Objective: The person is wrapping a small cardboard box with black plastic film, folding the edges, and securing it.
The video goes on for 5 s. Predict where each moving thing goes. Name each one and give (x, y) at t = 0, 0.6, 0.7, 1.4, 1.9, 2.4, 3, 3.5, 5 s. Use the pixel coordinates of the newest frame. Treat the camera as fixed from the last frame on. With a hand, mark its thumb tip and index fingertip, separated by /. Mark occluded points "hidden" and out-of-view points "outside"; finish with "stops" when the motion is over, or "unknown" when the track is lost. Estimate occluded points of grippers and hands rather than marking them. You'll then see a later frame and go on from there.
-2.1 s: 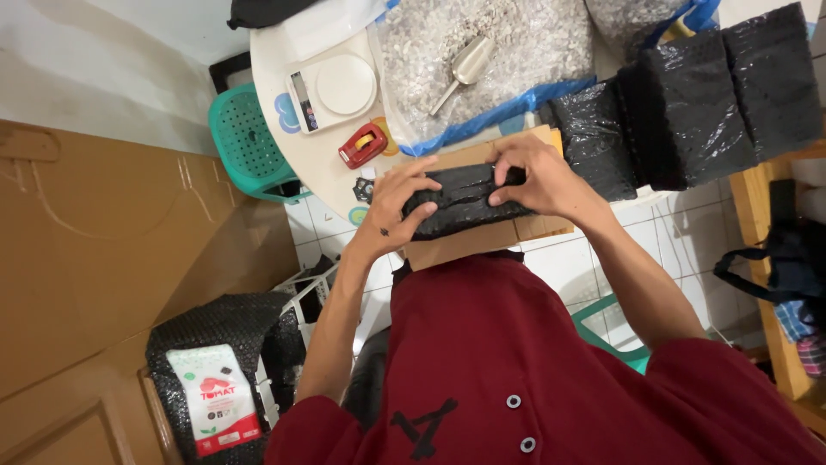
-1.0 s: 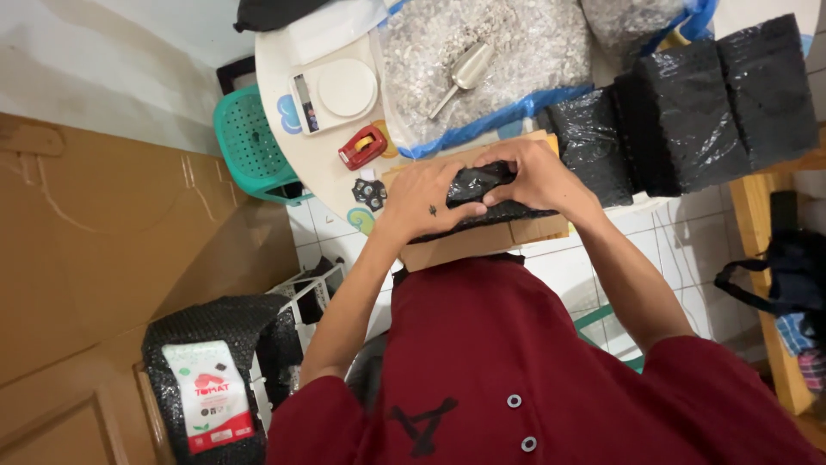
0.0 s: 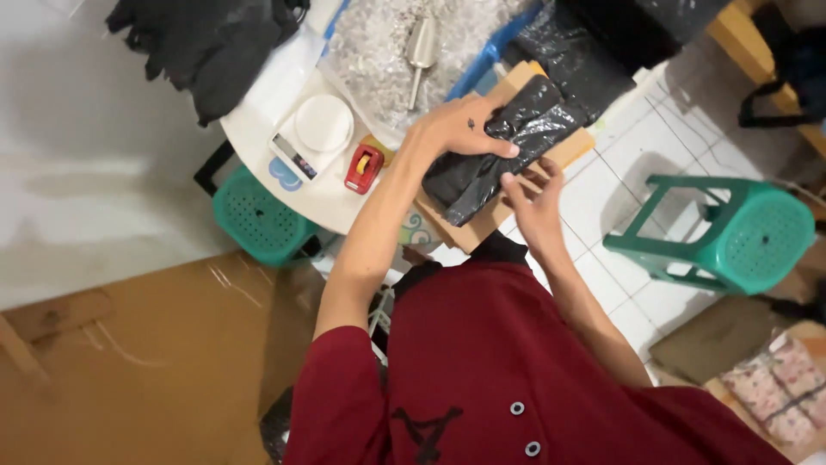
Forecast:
box wrapped in black plastic: (503, 149) (520, 151) (522, 144) (362, 69) (413, 75) (448, 157) (456, 131) (466, 141) (464, 170)
left hand: (517, 155)/(510, 109) (539, 92)/(522, 112) (521, 70)/(532, 101) (390, 132)/(357, 66) (404, 130)/(380, 81) (474, 102)/(479, 120) (466, 122)/(434, 90) (479, 141)/(454, 104) (481, 139)/(488, 80)
right hand: (509, 175)/(538, 161) (577, 87)/(534, 134) (584, 57)/(535, 97) (385, 157)/(396, 101) (395, 155)/(431, 102) (488, 118)/(474, 144) (487, 137)/(469, 142) (455, 160)/(480, 159) (344, 178)/(346, 184)

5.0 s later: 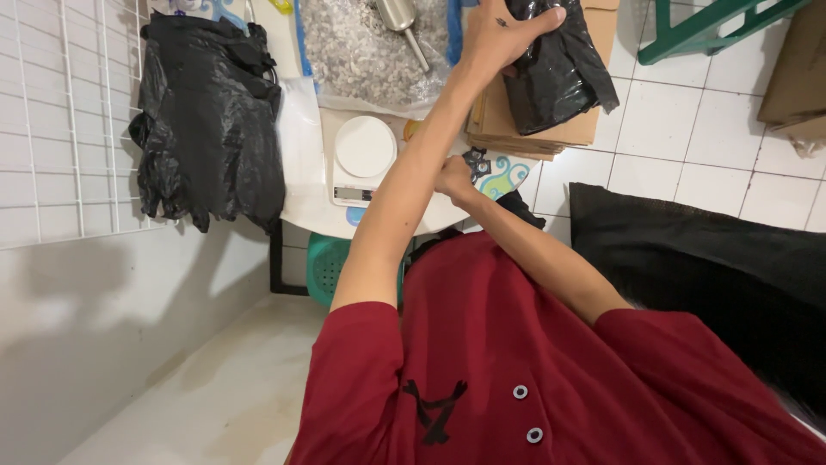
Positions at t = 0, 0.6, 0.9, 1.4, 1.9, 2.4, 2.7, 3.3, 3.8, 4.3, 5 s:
box wrapped in black plastic: (552, 62) (555, 58) (553, 58) (552, 58) (550, 57) (545, 37) (533, 31) (539, 23) (534, 23) (534, 29) (529, 23)
left hand: (556, 15)/outside (558, 11)/outside (557, 12)/outside (555, 11)/outside (555, 11)/outside (553, 8)/(501, 7) (552, 5)/outside (557, 2)/(502, 2) (560, 2)/(520, 16) outside outside/(492, 13)
right hand: (427, 172)/(432, 177) (431, 177)/(439, 185) (438, 184)/(432, 181) (433, 188)/(435, 183) (435, 188)/(432, 197) (429, 199)/(431, 203) (582, 140)/(573, 141) (567, 33)/(545, 24) (561, 21)/outside (550, 36)/(578, 12) (552, 23)/outside

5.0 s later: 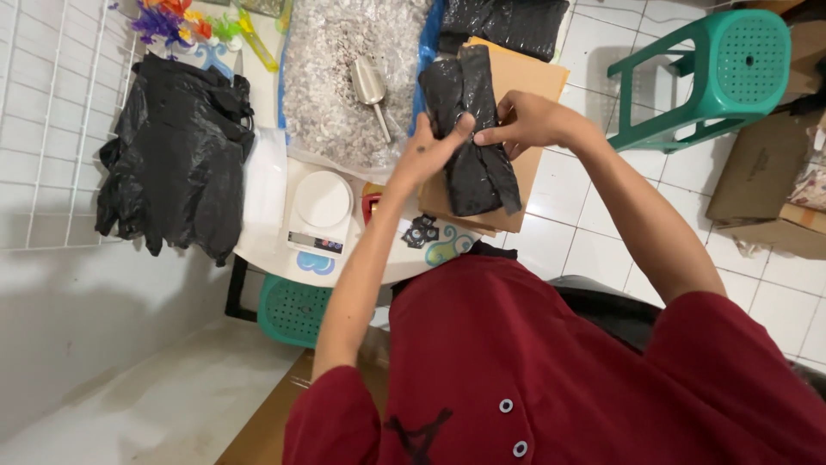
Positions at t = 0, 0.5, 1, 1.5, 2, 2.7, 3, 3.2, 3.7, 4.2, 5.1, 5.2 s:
box wrapped in black plastic: (469, 132) (494, 126) (520, 137) stops
black and white scissors: hidden hidden hidden hidden hidden hidden hidden hidden (255, 80) (330, 147) (502, 276) (505, 280)
left hand: (477, 114)/(436, 120) (505, 132)/(470, 96) (464, 101)/(463, 88) (480, 194)/(465, 194) (347, 211)/(347, 212) (278, 166)/(275, 159) (262, 130)/(249, 117) (245, 116)/(246, 121) (215, 76)/(235, 87) (332, 203)/(331, 200) (452, 227)/(448, 216) (434, 219)/(430, 202)
right hand: (478, 142)/(503, 122) (503, 116)/(521, 137) (531, 144)/(522, 171) (531, 150)/(517, 174) (544, 177)/(527, 227) (420, 261)/(428, 267) (434, 264)/(438, 271) (430, 259)/(435, 266) (414, 255)/(417, 267) (401, 258)/(420, 227) (514, 298)/(498, 291) (520, 313)/(498, 301)

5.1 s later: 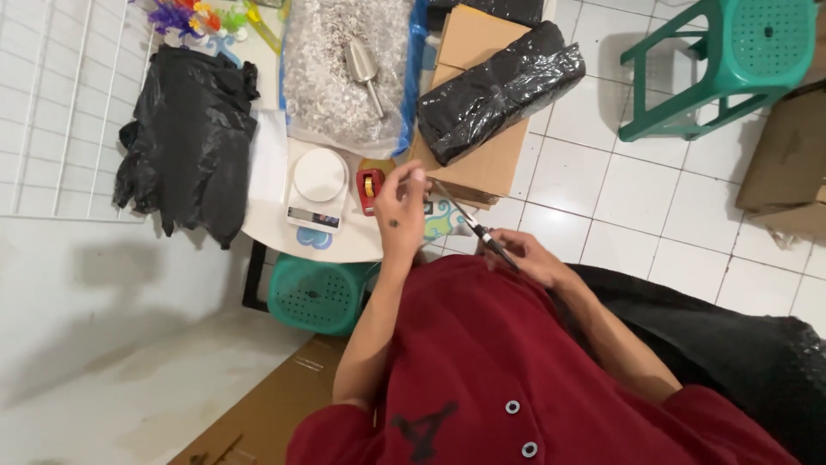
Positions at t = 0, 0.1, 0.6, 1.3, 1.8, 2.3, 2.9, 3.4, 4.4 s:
black and white scissors: (483, 234) (485, 236) (476, 226) (467, 211) (464, 206) (465, 204) (466, 204) (466, 202) (464, 194)
left hand: (419, 171)/(418, 164) (402, 165)/(401, 150) (439, 146)/(433, 144) stops
right hand: (491, 251)/(479, 249) (495, 263)/(478, 258) (482, 255)/(474, 260) (467, 240)/(465, 251) (463, 236)/(467, 248) (466, 233)/(469, 244) (466, 232)/(473, 243) (466, 229)/(475, 240) (462, 219)/(473, 235)

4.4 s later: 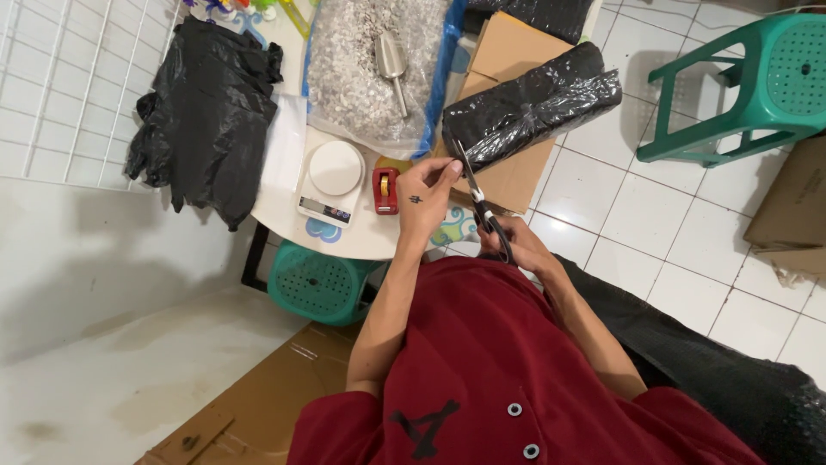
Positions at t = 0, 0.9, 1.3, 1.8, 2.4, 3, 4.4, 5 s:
box wrapped in black plastic: (530, 107) (530, 107) (530, 107) (530, 107) (530, 107) (530, 107) (535, 100) (568, 94)
black and white scissors: (481, 207) (478, 233) (437, 241) (346, 173) (309, 48) (290, 50) (282, 63) (282, 63)
left hand: (458, 161)/(455, 158) (416, 175)/(413, 172) (484, 237)/(489, 217) (349, 182)/(350, 174) (269, 116)/(220, 98) (264, 116)/(228, 99) (473, 40)/(480, 37) (493, 39)/(491, 58)
right hand: (478, 234)/(486, 248) (476, 255)/(480, 259) (436, 271)/(451, 263) (351, 209)/(374, 202) (323, 74)/(334, 77) (298, 63)/(303, 53) (584, 93)/(615, 67) (651, 48)/(590, 96)

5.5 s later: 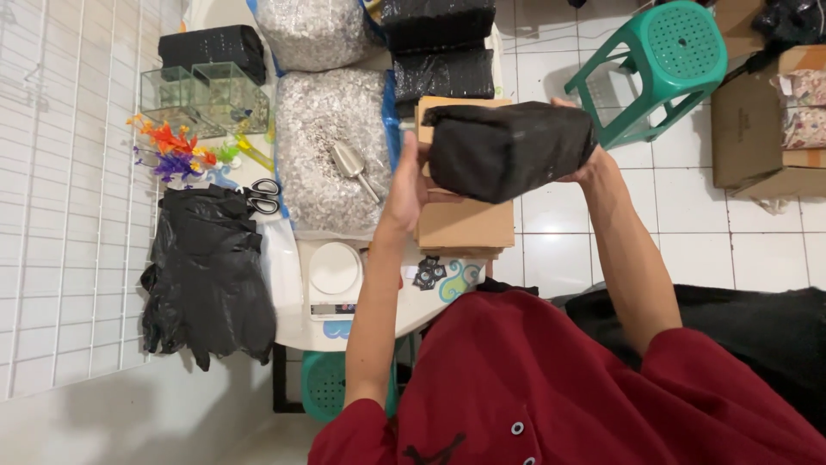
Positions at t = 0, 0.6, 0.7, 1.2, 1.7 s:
box wrapped in black plastic: (508, 150) (470, 122) (461, 101) (445, 51) (446, 51)
left hand: (406, 132)/(443, 153) (401, 114)/(392, 100) (396, 92)/(388, 76) (397, 33)/(386, 32) (398, 28)/(387, 34)
right hand: (544, 92)/(521, 128) (515, 80)/(507, 105) (503, 53)/(497, 78) (479, 11)/(483, 21) (471, 14)/(486, 28)

